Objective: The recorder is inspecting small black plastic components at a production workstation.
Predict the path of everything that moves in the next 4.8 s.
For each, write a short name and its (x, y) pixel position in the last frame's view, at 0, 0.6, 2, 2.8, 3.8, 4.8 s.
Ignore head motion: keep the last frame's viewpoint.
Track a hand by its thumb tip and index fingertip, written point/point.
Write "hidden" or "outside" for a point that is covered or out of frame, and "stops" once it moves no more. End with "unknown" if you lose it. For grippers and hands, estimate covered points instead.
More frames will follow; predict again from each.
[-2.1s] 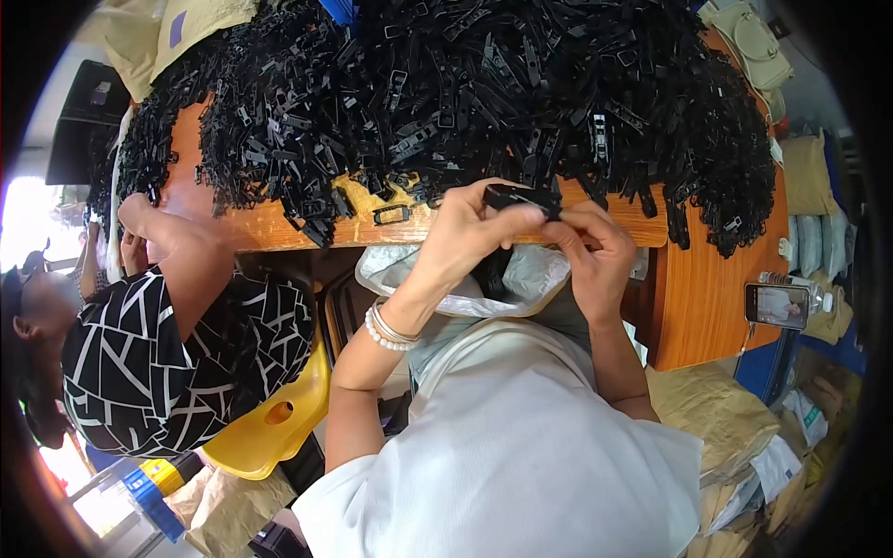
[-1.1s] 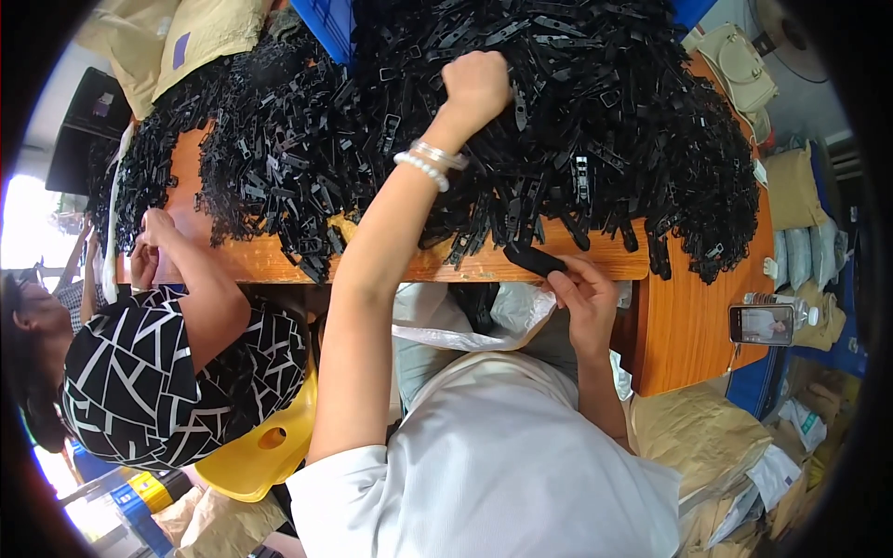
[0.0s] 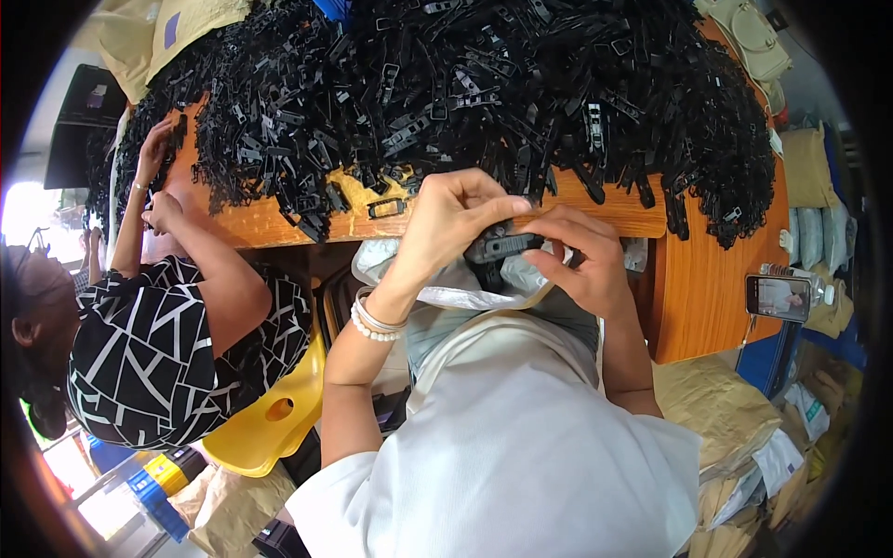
black plastic buckle clip: (386, 208) (386, 208) (475, 208) (572, 243) (562, 211) (541, 225)
left hand: (511, 199)/(504, 209) (500, 272)/(499, 227) (490, 224)/(485, 184) (572, 257)/(571, 222) (532, 195)/(543, 200) (565, 236)/(557, 230)
right hand: (530, 257)/(527, 228) (524, 257)/(515, 227) (708, 189)/(711, 189) (601, 246)/(600, 230) (589, 222)/(588, 211) (574, 229)/(575, 221)

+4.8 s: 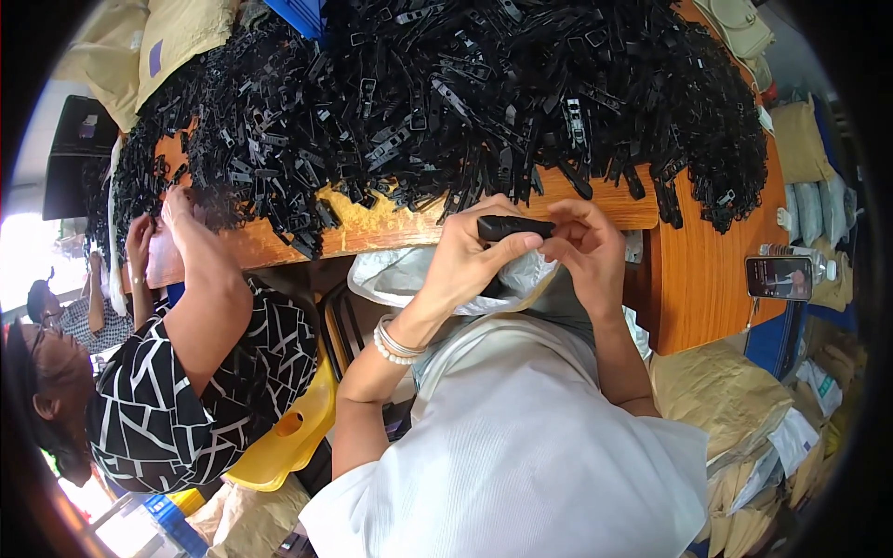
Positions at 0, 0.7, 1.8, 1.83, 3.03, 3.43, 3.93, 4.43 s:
black plastic buckle clip: (516, 227) (573, 217) (503, 238) (500, 244) hidden hidden hidden hidden
black plastic buckle clip: hidden hidden hidden hidden hidden (398, 175) (466, 178) (512, 207)
left hand: (538, 238)/(530, 233) (457, 21)/(462, 20) (506, 257)/(496, 206) (502, 260)/(494, 211) (320, 169)/(316, 169) (409, 163)/(386, 135) (471, 191)/(462, 153) (511, 226)/(508, 188)
right hand: (548, 230)/(549, 221) (597, 231)/(594, 211) (528, 242)/(530, 211) (525, 247)/(526, 213) (571, 252)/(561, 244) (712, 196)/(715, 194) (712, 195)/(724, 195) (703, 207)/(712, 199)

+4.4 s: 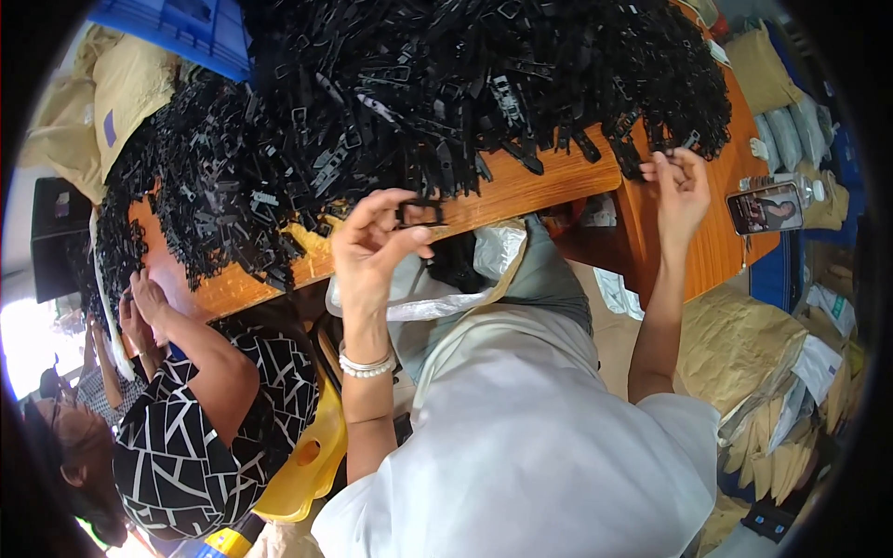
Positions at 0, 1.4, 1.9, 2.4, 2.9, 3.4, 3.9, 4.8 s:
black plastic buckle clip: (420, 213) (483, 219) (472, 221) (425, 168) (412, 195) (399, 219) (450, 191) (409, 206)
black plastic clip cover: hidden hidden hidden (352, 173) (389, 201) hidden hidden hidden
left hand: (424, 233)/(411, 196) (326, 133)/(325, 126) (357, 93)/(356, 85) (347, 185)/(344, 178) (377, 219)/(377, 207) (419, 228)/(417, 221) (369, 58)/(363, 51) (311, 148)/(301, 143)
right hand: (654, 157)/(663, 146) (502, 233)/(495, 220) (491, 230)/(488, 220) (461, 160)/(446, 156) (452, 177)/(442, 180) (429, 216)/(431, 195) (477, 197)/(471, 174) (434, 209)/(427, 191)

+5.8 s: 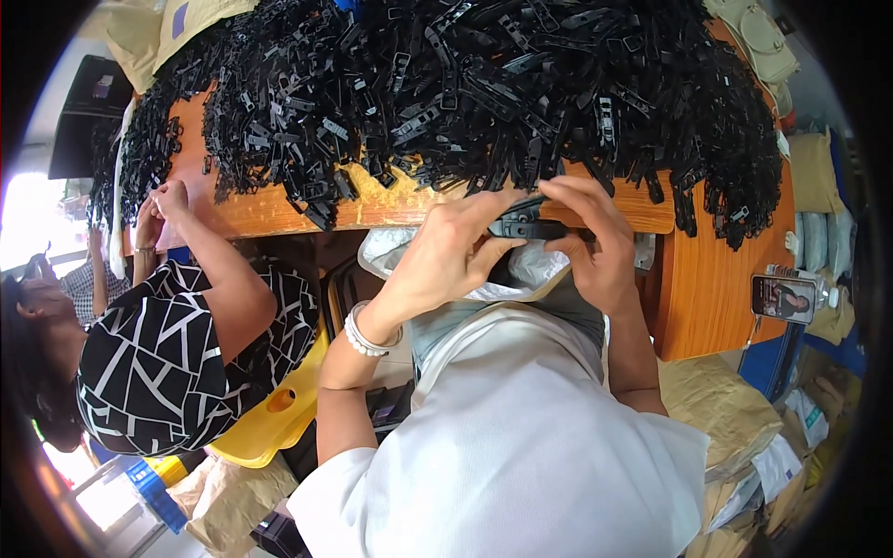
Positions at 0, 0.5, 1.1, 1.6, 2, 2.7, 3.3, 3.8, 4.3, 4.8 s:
black plastic buckle clip: hidden hidden hidden (376, 121) (492, 133) (556, 172) (607, 215) (589, 219) (639, 212) (594, 186)
left hand: (517, 238)/(523, 193) (425, 217)/(424, 201) (340, 143)/(330, 148) (379, 119)/(377, 90) (494, 153)/(489, 113) (562, 195)/(553, 163) (601, 234)/(605, 201) (588, 236)/(590, 199) (516, 121)/(521, 106) (513, 149)/(517, 135)
right hand: (546, 233)/(548, 183) (518, 256)/(508, 241) (583, 249)/(578, 238) (690, 224)/(688, 217) (736, 204)/(738, 204) (729, 213)/(738, 212) (625, 229)/(631, 213) (603, 236)/(603, 219) (656, 224)/(648, 212) (613, 194)/(609, 176)

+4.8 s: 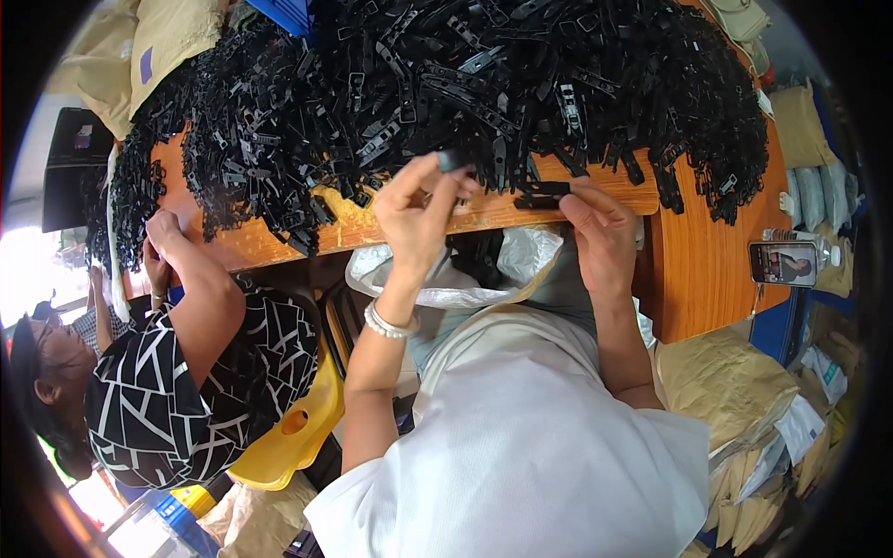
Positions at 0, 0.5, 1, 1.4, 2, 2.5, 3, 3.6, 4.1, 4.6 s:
black plastic buckle clip: (543, 195) (519, 200) (483, 216) (525, 182) (488, 207) (469, 221) (464, 220) (457, 243) (432, 278) hidden
black plastic clip cover: (455, 159) (485, 206) hidden hidden hidden hidden hidden hidden hidden hidden
black plastic strip: hidden hidden hidden hidden hidden hidden (406, 80) (447, 217) (427, 268) hidden
left hand: (453, 169)/(455, 155) (488, 218)/(494, 205) (508, 224)/(500, 224) (455, 70)/(460, 67) (439, 62)/(434, 52) (429, 48)/(421, 43) (397, 66)/(404, 73) (443, 244)/(439, 220) (434, 300)/(426, 262) (299, 204)/(302, 196)
right hand: (564, 200)/(559, 182) (540, 204)/(539, 197) (509, 226)/(512, 200) (539, 204)/(536, 179) (515, 218)/(512, 196) (489, 231)/(484, 211) (487, 233)/(482, 213) (471, 254)/(471, 227) (450, 282)/(446, 243) (480, 281)/(464, 274)

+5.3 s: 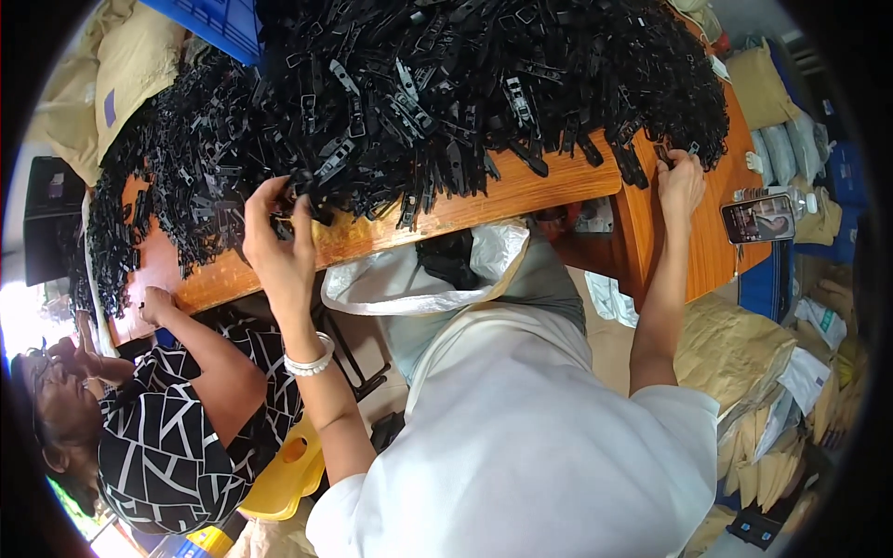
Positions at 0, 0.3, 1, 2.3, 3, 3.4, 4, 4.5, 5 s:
black plastic buckle clip: (286, 212) (400, 225) (447, 316) (440, 231) (406, 215) (398, 221) (454, 208) (445, 209) (419, 231)
black plastic strip: hidden hidden hidden hidden hidden hidden hidden (321, 43) (388, 213)
left hand: (299, 199)/(283, 182) (413, 244)/(399, 208) (423, 309)/(467, 307) (323, 153)/(316, 151) (355, 212)/(382, 217) (418, 228)/(414, 225) (401, 78)/(390, 75) (332, 61)/(327, 55) (381, 236)/(394, 189)
right hand: (665, 160)/(672, 157) (623, 167)/(622, 159) (468, 299)/(457, 297) (465, 244)/(464, 230) (429, 218)/(430, 210) (436, 221)/(437, 206) (484, 212)/(478, 191) (472, 215)/(468, 194) (453, 229)/(443, 206)

